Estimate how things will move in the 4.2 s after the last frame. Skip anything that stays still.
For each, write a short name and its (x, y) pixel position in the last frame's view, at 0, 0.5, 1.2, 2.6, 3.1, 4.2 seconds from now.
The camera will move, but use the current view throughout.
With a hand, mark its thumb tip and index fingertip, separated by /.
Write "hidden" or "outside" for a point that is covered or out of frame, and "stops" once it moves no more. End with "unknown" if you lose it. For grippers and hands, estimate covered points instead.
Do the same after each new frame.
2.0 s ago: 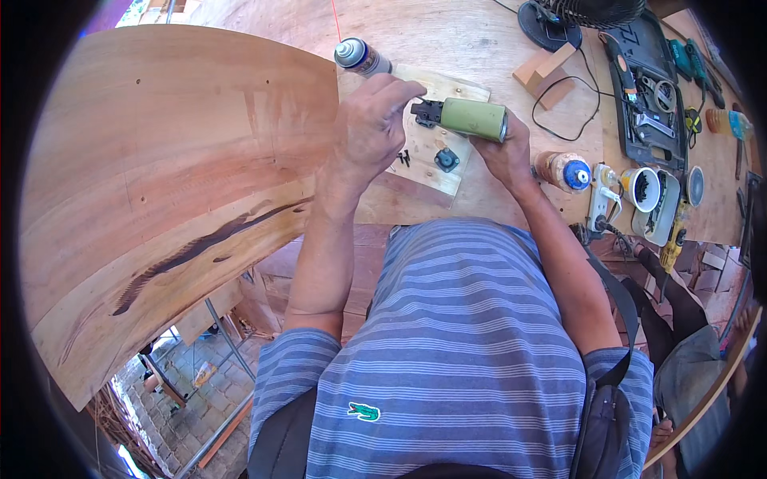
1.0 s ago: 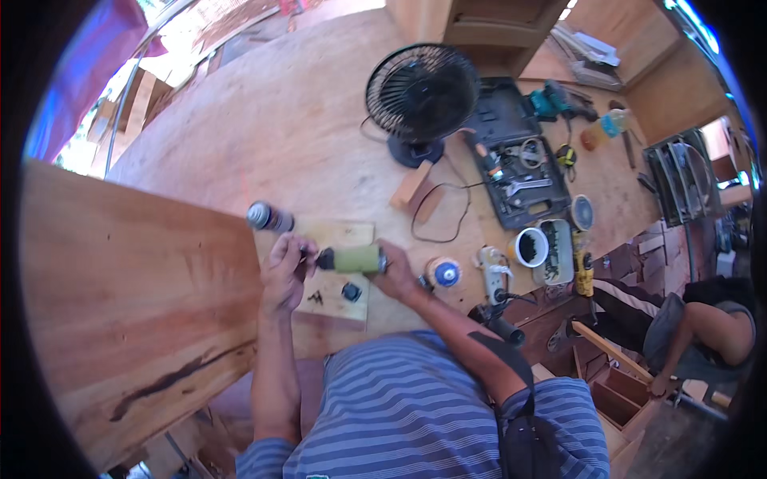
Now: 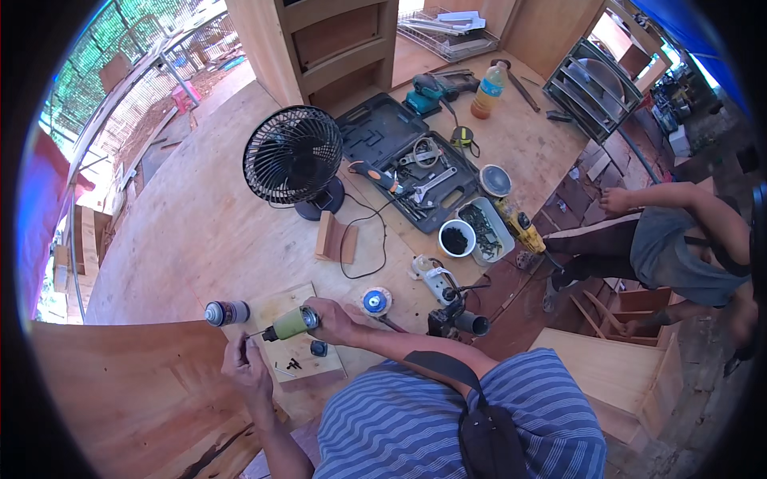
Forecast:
green pneumatic nail gun: (290, 325) (287, 326) (296, 320) (307, 317) (303, 316) (299, 316)
left hand: (248, 341)/(246, 333) (235, 329)/(240, 326) (254, 337)/(253, 325) (246, 328)/(251, 326) stops

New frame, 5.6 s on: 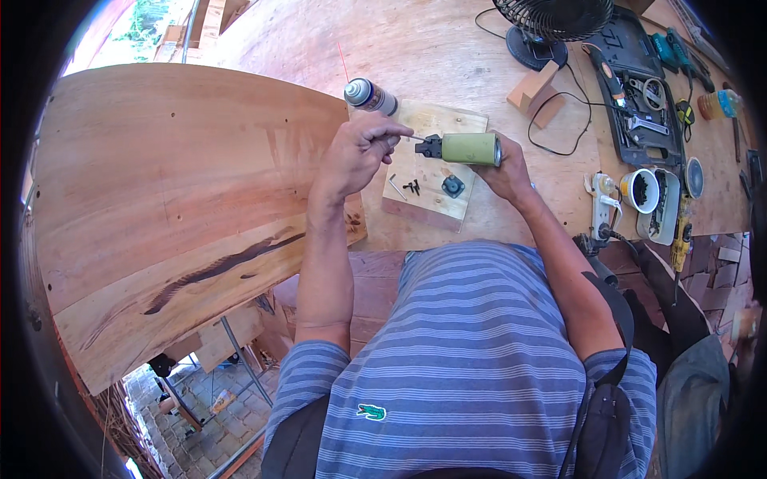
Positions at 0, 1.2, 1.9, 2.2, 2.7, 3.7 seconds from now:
left hand: (392, 136)/(410, 132) (411, 138)/(416, 126) (415, 129)/(402, 132) (410, 135)/(397, 143) (392, 150)/(407, 142) (405, 132)/(398, 134)

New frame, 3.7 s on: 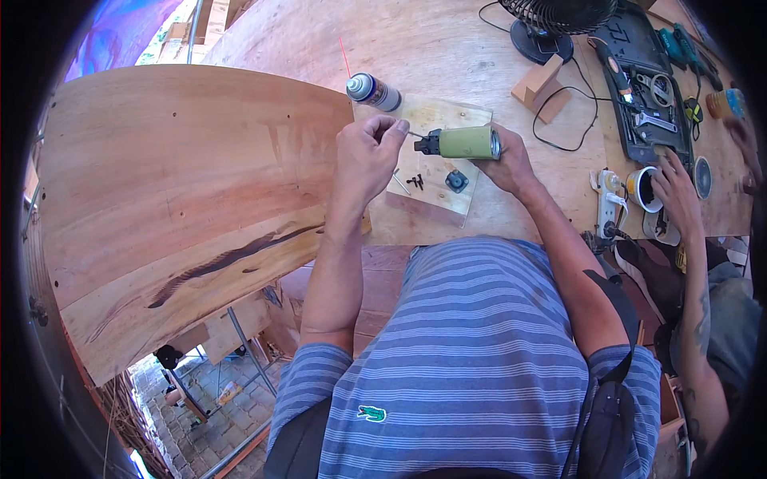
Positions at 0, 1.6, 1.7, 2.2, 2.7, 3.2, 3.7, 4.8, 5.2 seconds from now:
left hand: (406, 127)/(400, 129) (397, 129)/(385, 149) (399, 128)/(392, 158) (404, 139)/(404, 136) (406, 144)/(399, 143) (397, 139)/(393, 131) (397, 125)/(394, 151) (396, 140)/(398, 125) (388, 131)/(396, 126)

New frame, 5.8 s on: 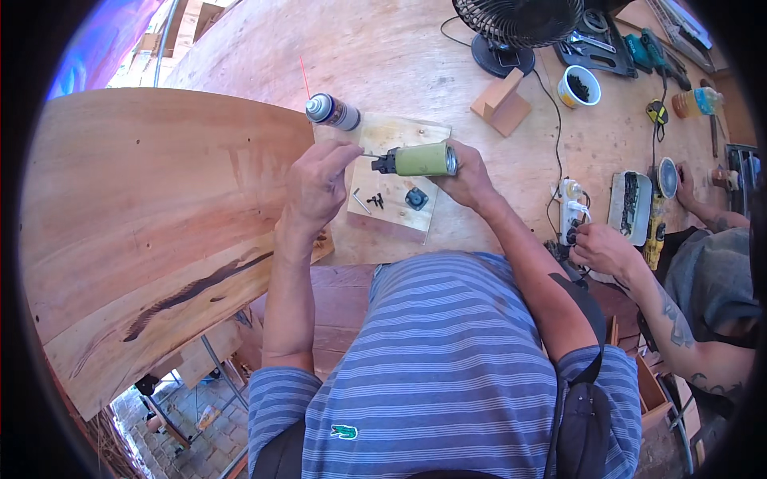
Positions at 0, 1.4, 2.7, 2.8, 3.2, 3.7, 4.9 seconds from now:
left hand: (350, 156)/(357, 150) (368, 159)/(368, 152) (345, 133)/(354, 130) (338, 133)/(347, 138) (357, 143)/(351, 150) (357, 139)/(355, 152) (363, 148)/(361, 142)

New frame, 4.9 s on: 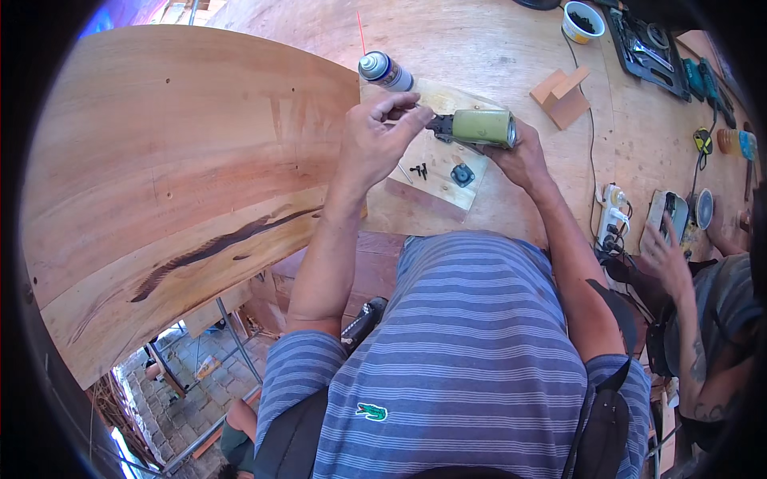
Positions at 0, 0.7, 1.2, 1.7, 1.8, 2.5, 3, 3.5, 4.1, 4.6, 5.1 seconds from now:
left hand: (425, 114)/(422, 107) (413, 103)/(417, 106) (406, 88)/(426, 100) (429, 107)/(434, 99) (426, 110)/(433, 102) (415, 103)/(413, 86) (404, 88)/(412, 82) (422, 94)/(423, 97) (428, 97)/(426, 93) (425, 95)/(421, 95) (408, 100)/(407, 95)

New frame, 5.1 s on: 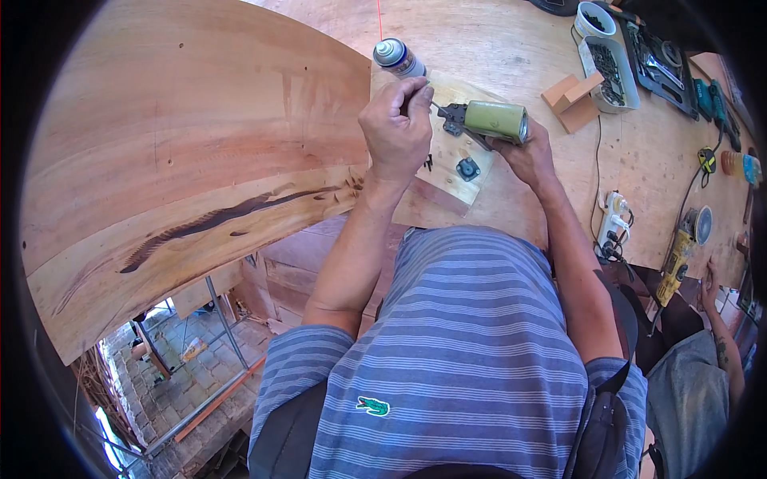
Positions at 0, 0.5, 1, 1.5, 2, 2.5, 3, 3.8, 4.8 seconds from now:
left hand: (424, 88)/(423, 83) (435, 95)/(434, 90) (427, 97)/(427, 92) (430, 106)/(432, 103) (444, 107)/(436, 104) (431, 102)/(427, 101) (417, 102)/(427, 93) (436, 94)/(429, 108) (421, 108)/(440, 100)

